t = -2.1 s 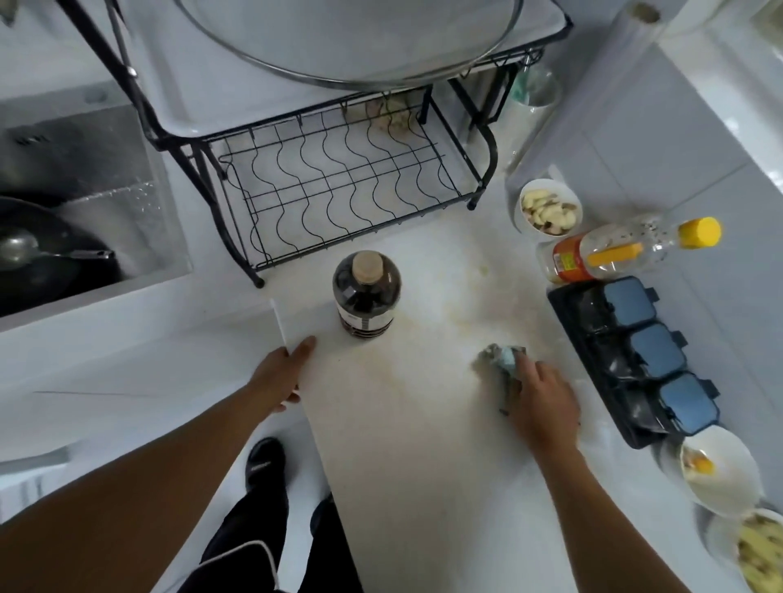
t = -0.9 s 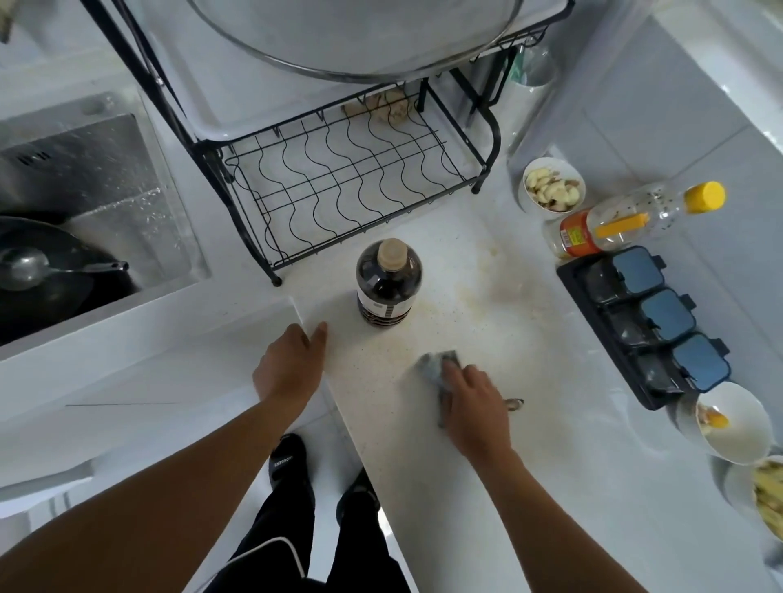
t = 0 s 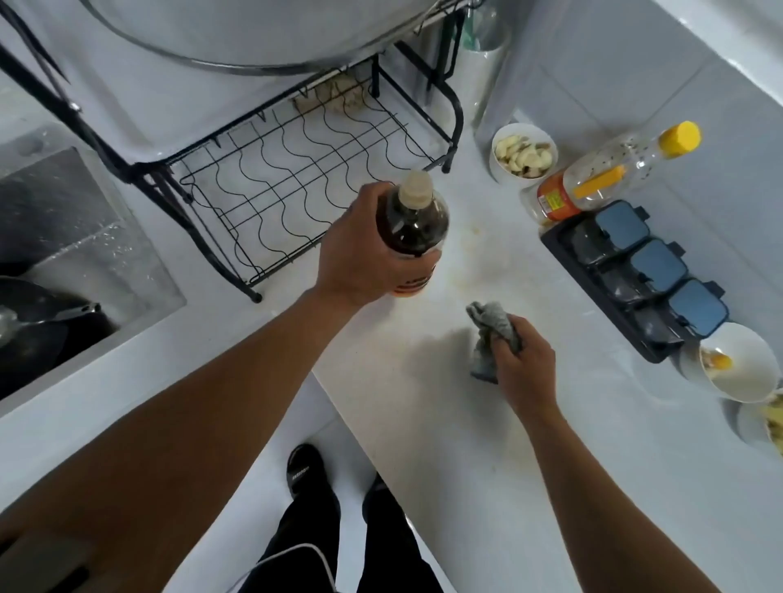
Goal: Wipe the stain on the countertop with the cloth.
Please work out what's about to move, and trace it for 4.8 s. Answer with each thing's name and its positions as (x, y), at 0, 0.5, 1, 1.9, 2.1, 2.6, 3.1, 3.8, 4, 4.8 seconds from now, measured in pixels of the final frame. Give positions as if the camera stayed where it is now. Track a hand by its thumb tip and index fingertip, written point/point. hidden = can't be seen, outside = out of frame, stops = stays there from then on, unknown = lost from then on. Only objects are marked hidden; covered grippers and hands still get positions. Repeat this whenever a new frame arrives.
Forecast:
blue-grey cloth: (491, 334) (555, 330) (581, 309) (450, 357) (423, 370) (381, 393) (376, 404) (486, 281) (456, 294) (423, 305)
dark sauce bottle with beige cap: (412, 235) (494, 142) (490, 141) (485, 146) stops
left hand: (439, 253)/(396, 194) (528, 155)/(486, 109) (496, 174)/(446, 132) (305, 343)/(309, 375) (305, 344)/(307, 375) (304, 343)/(307, 375) (282, 309)/(293, 336) stops
right hand: (497, 338)/(490, 318) (558, 326)/(554, 318) (593, 312)/(598, 296) (470, 366)/(468, 343) (436, 378)/(435, 359) (391, 405)/(392, 386) (388, 407)/(377, 381) (502, 291)/(506, 270) (472, 303)/(470, 283) (433, 316)/(434, 301)

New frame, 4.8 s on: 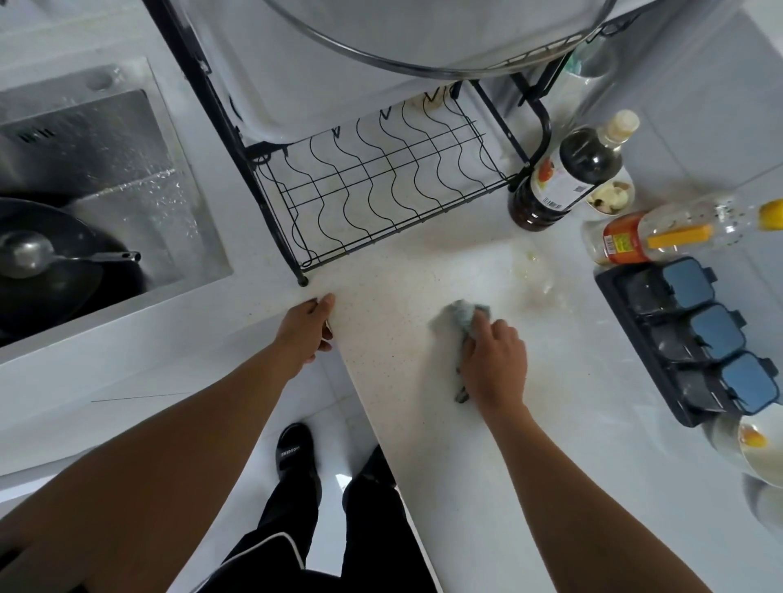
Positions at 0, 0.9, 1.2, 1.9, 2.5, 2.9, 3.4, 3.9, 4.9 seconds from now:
blue-grey cloth: (467, 322) (392, 354) (387, 352) (354, 383) (558, 252) (530, 252) (511, 238) (434, 269) (359, 293)
left hand: (329, 294)/(333, 320) (329, 294)/(327, 325) (330, 293)/(328, 325) (330, 292)/(326, 327) (329, 295)/(330, 327) (329, 294)/(328, 329) (329, 294)/(325, 330) (330, 294)/(328, 330) (289, 301)/(258, 315)
right hand: (477, 335)/(479, 320) (403, 369)/(404, 346) (402, 363)/(404, 344) (367, 387)/(356, 362) (571, 266)/(576, 258) (535, 269)/(544, 256) (517, 256)/(526, 243) (454, 277)/(451, 252) (364, 306)/(371, 282)

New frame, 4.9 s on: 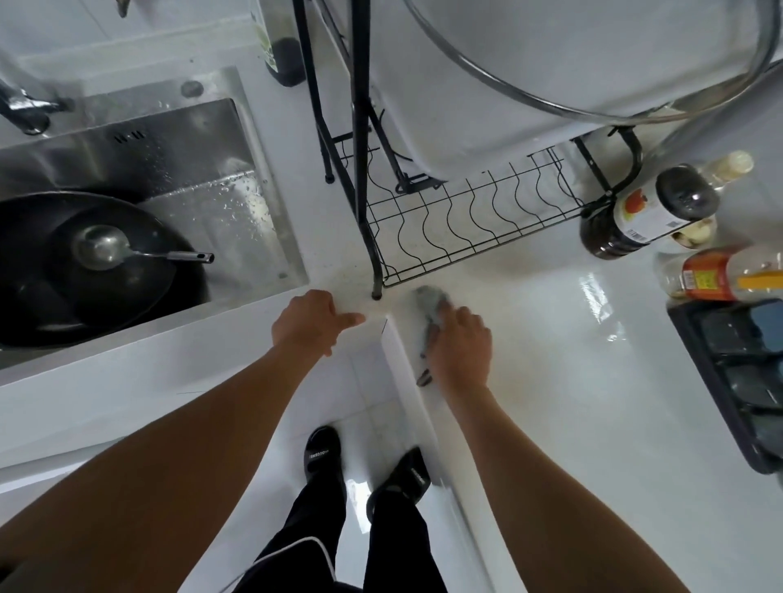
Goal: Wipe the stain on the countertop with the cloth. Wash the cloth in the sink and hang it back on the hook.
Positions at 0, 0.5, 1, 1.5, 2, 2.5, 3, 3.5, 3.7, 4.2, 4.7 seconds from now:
blue-grey cloth: (431, 311) (396, 322) (641, 303) (425, 357) (591, 383) (374, 338) outside outside outside outside outside
chrome faucet handle: (44, 105) (44, 105) (44, 105) (44, 105) (44, 105) (44, 105) (44, 105) (16, 88) (31, 91) outside outside
left hand: (363, 314)/(331, 326) (363, 313)/(330, 325) (362, 312)/(330, 325) (363, 311)/(330, 325) (363, 311)/(332, 324) (281, 288)/(290, 308) outside outside outside outside outside
right hand: (436, 324)/(442, 301) (409, 335)/(411, 311) (643, 318)/(665, 302) (437, 375)/(438, 346) (596, 414)/(609, 383) (383, 342)/(367, 323) outside outside (42, 114)/(37, 91) outside outside

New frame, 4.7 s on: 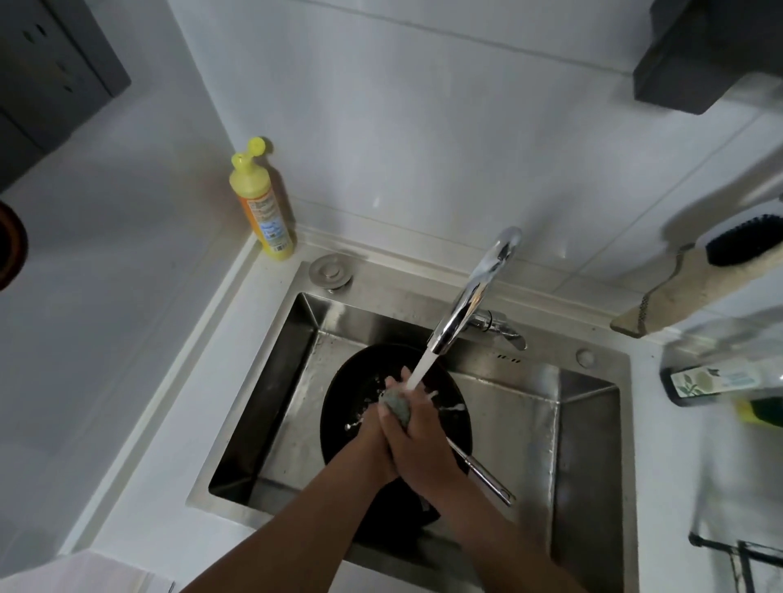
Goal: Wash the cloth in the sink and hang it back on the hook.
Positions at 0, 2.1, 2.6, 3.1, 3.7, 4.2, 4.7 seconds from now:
blue-grey cloth: (395, 407) (376, 393) (403, 419) (372, 399) (403, 419) (414, 414) (483, 382)
left hand: (384, 397)/(411, 393) (377, 393)/(385, 391) (403, 397)/(415, 399) (402, 378)/(391, 371) (411, 397)/(415, 397) (423, 384)/(434, 383) (448, 401)/(460, 412)
right hand: (375, 405)/(374, 390) (385, 390)/(378, 371) (410, 379)/(400, 380) (368, 409)/(358, 391) (465, 356)/(451, 353) (414, 387)/(448, 350) (504, 363)/(488, 391)

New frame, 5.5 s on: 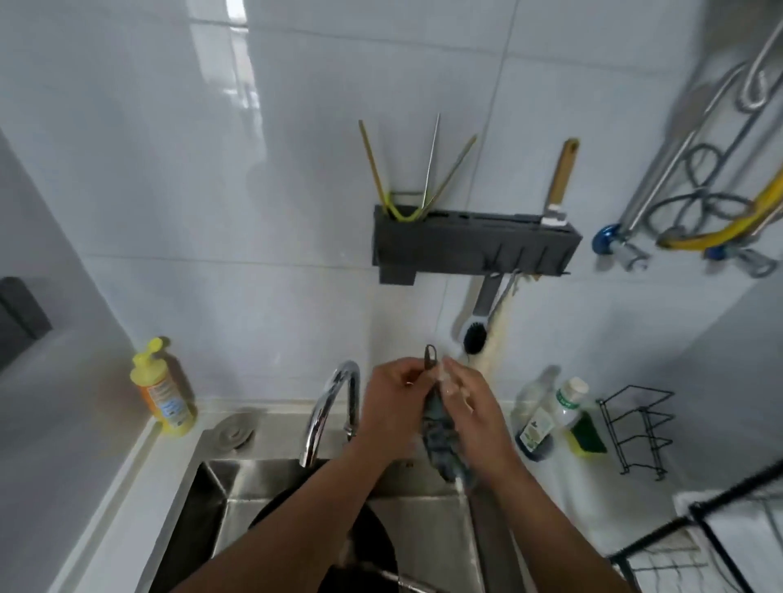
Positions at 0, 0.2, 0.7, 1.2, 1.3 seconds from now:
blue-grey cloth: (440, 428) (452, 418) (490, 363) (548, 388) (536, 379)
left hand: (435, 369)/(444, 372) (463, 316)/(467, 327) (504, 290)/(514, 298) (536, 278)/(547, 285) (535, 277)/(543, 289)
right hand: (441, 379)/(437, 362) (464, 294)/(457, 299) (523, 286)/(528, 280) (555, 273)/(548, 269) (554, 274)/(549, 274)

